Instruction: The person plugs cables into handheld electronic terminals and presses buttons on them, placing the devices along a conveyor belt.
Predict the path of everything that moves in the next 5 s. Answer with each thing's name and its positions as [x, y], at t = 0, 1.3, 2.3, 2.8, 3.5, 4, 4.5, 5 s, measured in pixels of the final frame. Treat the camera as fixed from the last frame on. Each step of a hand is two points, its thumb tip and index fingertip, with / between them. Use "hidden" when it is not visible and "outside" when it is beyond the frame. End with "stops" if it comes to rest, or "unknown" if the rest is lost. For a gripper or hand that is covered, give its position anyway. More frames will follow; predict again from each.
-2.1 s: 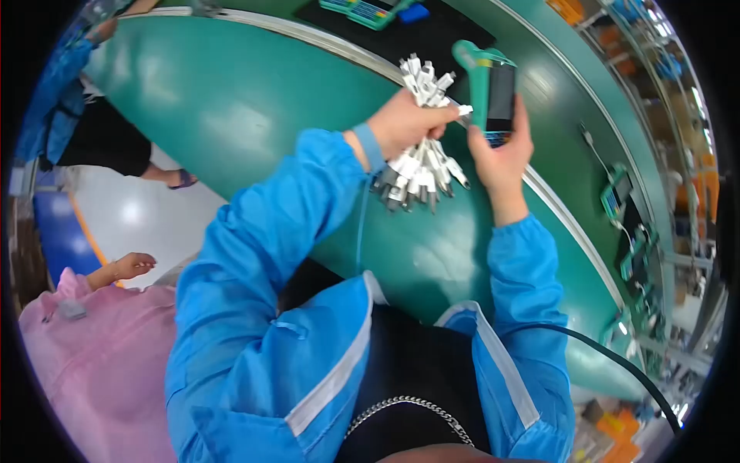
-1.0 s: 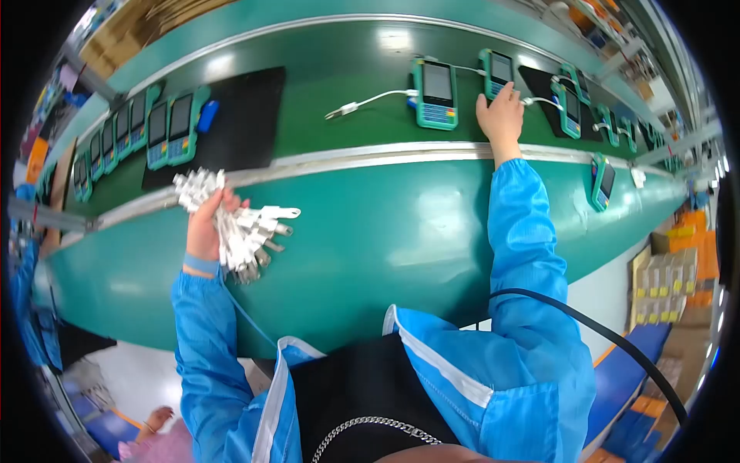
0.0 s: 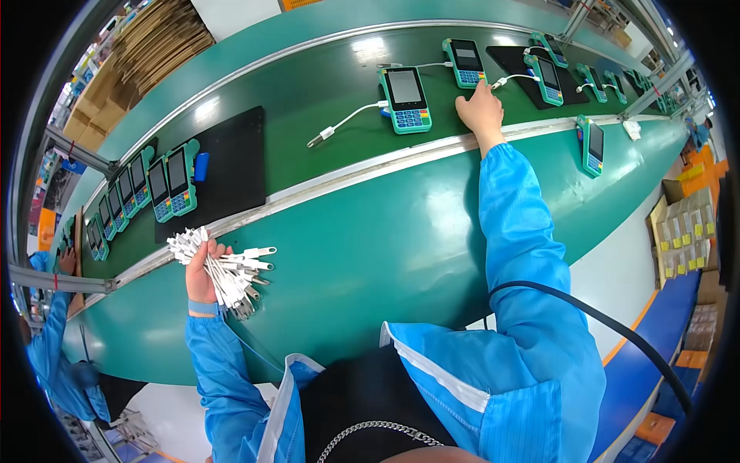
bundle of white cables: [222, 271] [209, 299] [199, 307] [231, 296] [219, 327] [219, 327] [219, 327] [240, 297]
left hand: [203, 242]/[210, 231] [199, 237]/[207, 240] [199, 248]/[203, 250] [236, 265]/[229, 256] [81, 341]/[44, 304] unknown
right hand: [464, 99]/[486, 81] [484, 73]/[495, 55] [204, 201]/[197, 172] [233, 222]/[215, 189] [692, 116]/outside unknown

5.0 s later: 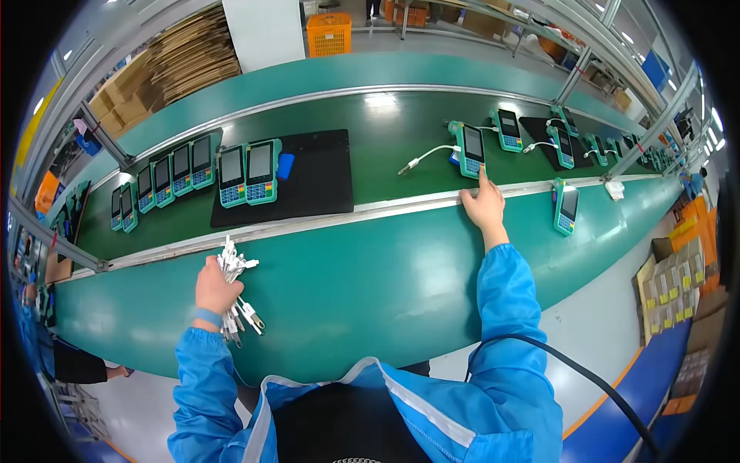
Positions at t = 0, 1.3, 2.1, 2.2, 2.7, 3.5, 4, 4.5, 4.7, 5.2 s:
bundle of white cables: [235, 289] [246, 272] [240, 273] [245, 274] [219, 269] [211, 264] [212, 267] [220, 272] [201, 267] [189, 259]
green handheld terminal: [261, 171] [250, 160] [242, 221] [237, 223] [305, 171] [392, 149] stops
green handheld terminal: [232, 175] [232, 175] [232, 175] [232, 175] [232, 175] [251, 148] [231, 207] [218, 222] [223, 214] [360, 112]
left hand: [233, 281]/[218, 264] [236, 242]/[244, 246] [229, 244]/[237, 248] [232, 248]/[241, 254] [204, 237]/[213, 234] [200, 236]/[208, 232] [198, 240]/[206, 242] [210, 246]/[209, 244] [187, 237]/[194, 240] [172, 235]/[181, 227]
right hand: [464, 192]/[485, 169] [239, 187]/[251, 144] [251, 252]/[252, 204] [248, 253]/[249, 207] [313, 199]/[335, 161] [240, 172]/[255, 139] [219, 241]/[229, 198] [219, 250]/[214, 208] [228, 238]/[224, 191] [349, 125]/[378, 111]

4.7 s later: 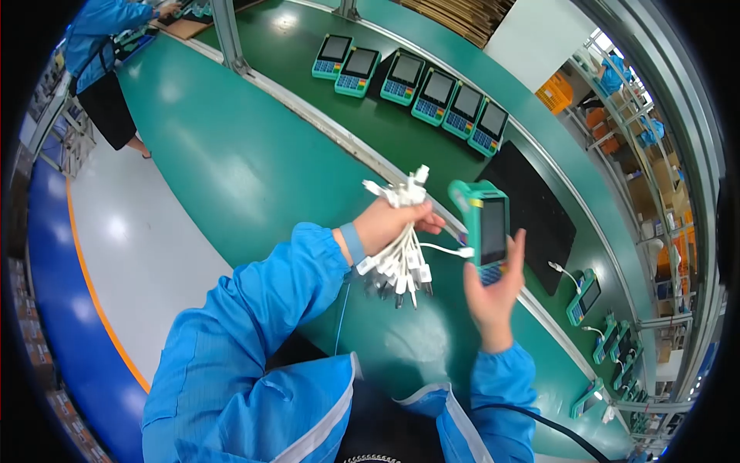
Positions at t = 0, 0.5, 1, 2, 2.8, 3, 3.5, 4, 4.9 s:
bundle of white cables: [400, 241] [389, 214] [387, 211] [372, 197] [371, 196] [368, 193] [366, 204] [355, 174] [351, 171]
green handheld terminal: [489, 231] [590, 242] [590, 250] stops
green handheld terminal: [488, 127] [488, 127] [488, 127] [495, 135] [437, 114] [457, 120] [421, 163] [558, 220] [569, 249]
black mat: [443, 98] hidden hidden [454, 109] [407, 97] stops
left hand: [428, 202]/[430, 212] [398, 167]/[414, 169] [401, 168]/[397, 180] [398, 173]/[388, 181] [396, 170]/[391, 180] [393, 165]/[384, 180] [395, 183]/[397, 182] [373, 137]/[383, 137] [377, 138]/[372, 147]
right hand: [475, 264]/[527, 229] [576, 241]/[596, 254] [565, 318]/[582, 322] [501, 132]/[507, 135] [418, 134]/[468, 113] [442, 141]/[480, 133] [407, 193]/[451, 165] [533, 230]/[565, 235] [538, 211]/[561, 202]

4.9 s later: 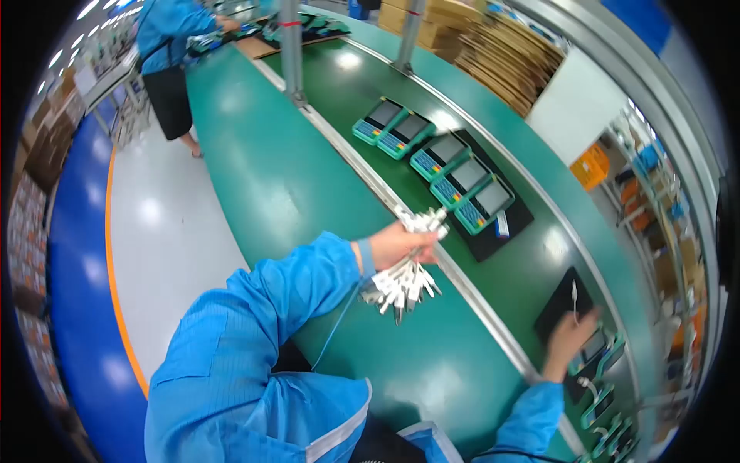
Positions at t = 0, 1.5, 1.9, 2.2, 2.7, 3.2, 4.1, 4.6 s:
bundle of white cables: [408, 264] [403, 276] [404, 269] [400, 266] [401, 270] [402, 271] [393, 237] [387, 228]
green handheld terminal: [484, 204] [470, 255] [454, 249] [459, 248] [462, 241] [463, 247] [566, 315] [566, 315]
left hand: [439, 236]/[433, 244] [440, 258]/[437, 258] [432, 254]/[431, 254] [433, 246]/[431, 249] [434, 256]/[430, 251] [434, 255]/[433, 252] [407, 207]/[417, 211] [403, 201]/[410, 206]
right hand: [570, 315]/[592, 306] [444, 272]/[497, 256] [462, 268]/[496, 251] [439, 271]/[487, 251] [442, 260]/[468, 247] [440, 263]/[476, 248] [576, 371]/[593, 381] [560, 340]/[582, 332]

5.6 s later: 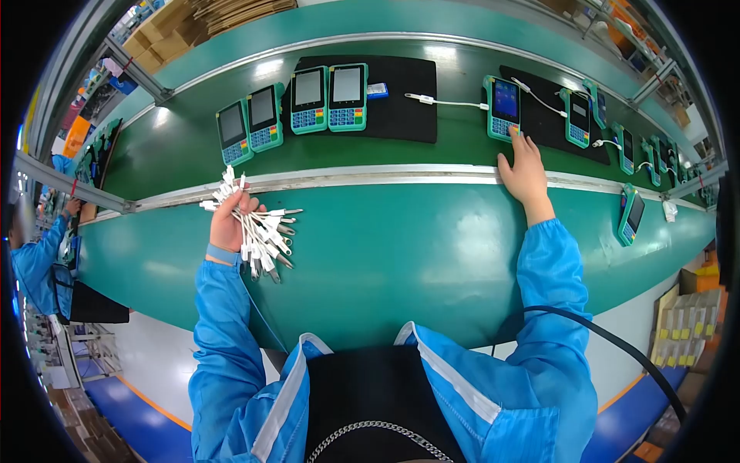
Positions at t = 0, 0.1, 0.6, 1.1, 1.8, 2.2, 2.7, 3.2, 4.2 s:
bundle of white cables: [251, 226] [251, 223] [240, 226] [236, 225] [229, 225] [230, 230] [239, 233] [242, 238] [230, 213]
green handheld terminal: [347, 96] [347, 96] [347, 96] [347, 96] [286, 91] [275, 144] [283, 141] [290, 158] [475, 106]
green handheld terminal: [308, 100] [308, 100] [308, 100] [308, 100] [308, 100] [308, 100] [308, 100] [308, 100] [285, 87]
left hand: [238, 190]/[246, 185] [237, 190]/[245, 186] [229, 191]/[238, 188] [224, 192]/[236, 184] [222, 190]/[225, 187] [228, 195]/[232, 196] [235, 196]/[240, 183] [240, 199]/[243, 196] [229, 183]/[231, 184]
right hand: [504, 152]/[514, 125] [503, 154]/[513, 127] [502, 152]/[515, 127] [429, 140]/[442, 101] [277, 120]/[282, 70] [255, 190]/[265, 132] [264, 194]/[266, 141] [275, 202]/[262, 144] [268, 115]/[285, 75]

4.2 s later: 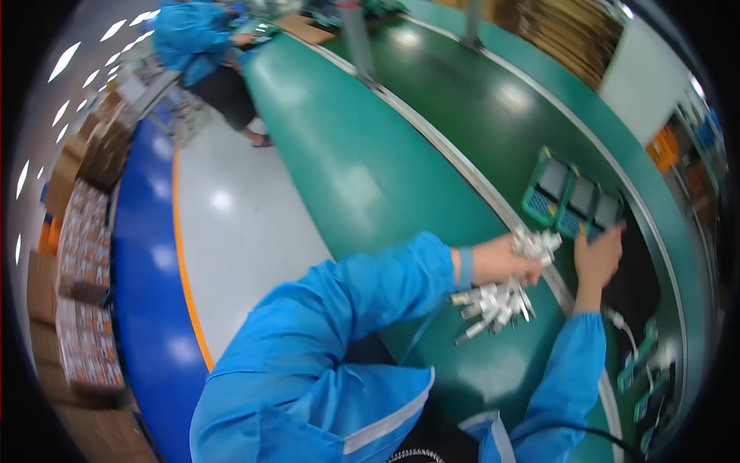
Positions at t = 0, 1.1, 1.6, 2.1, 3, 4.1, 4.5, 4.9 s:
bundle of white cables: [509, 284] [491, 283] [496, 229] [504, 236] [479, 215] [491, 241] [492, 236] [493, 243]
green handheld terminal: [605, 216] [575, 254] [626, 267] [649, 274] stops
green handheld terminal: [577, 205] [577, 205] [577, 205] [577, 205] [577, 205] [586, 210] [591, 206] [559, 223]
left hand: [540, 268]/[539, 269] [531, 261]/[532, 253] [510, 192]/[513, 195] [505, 216]/[530, 198] [491, 183]/[506, 183] [531, 219]/[522, 225] [526, 216]/[524, 222] [528, 231]/[525, 233]
right hand: [585, 229]/[623, 222] [535, 276]/[581, 256] [613, 274]/[630, 272] [640, 346]/[660, 352] [636, 404]/[647, 411] [562, 226]/[599, 198] [572, 215]/[600, 212] [530, 241]/[569, 228]

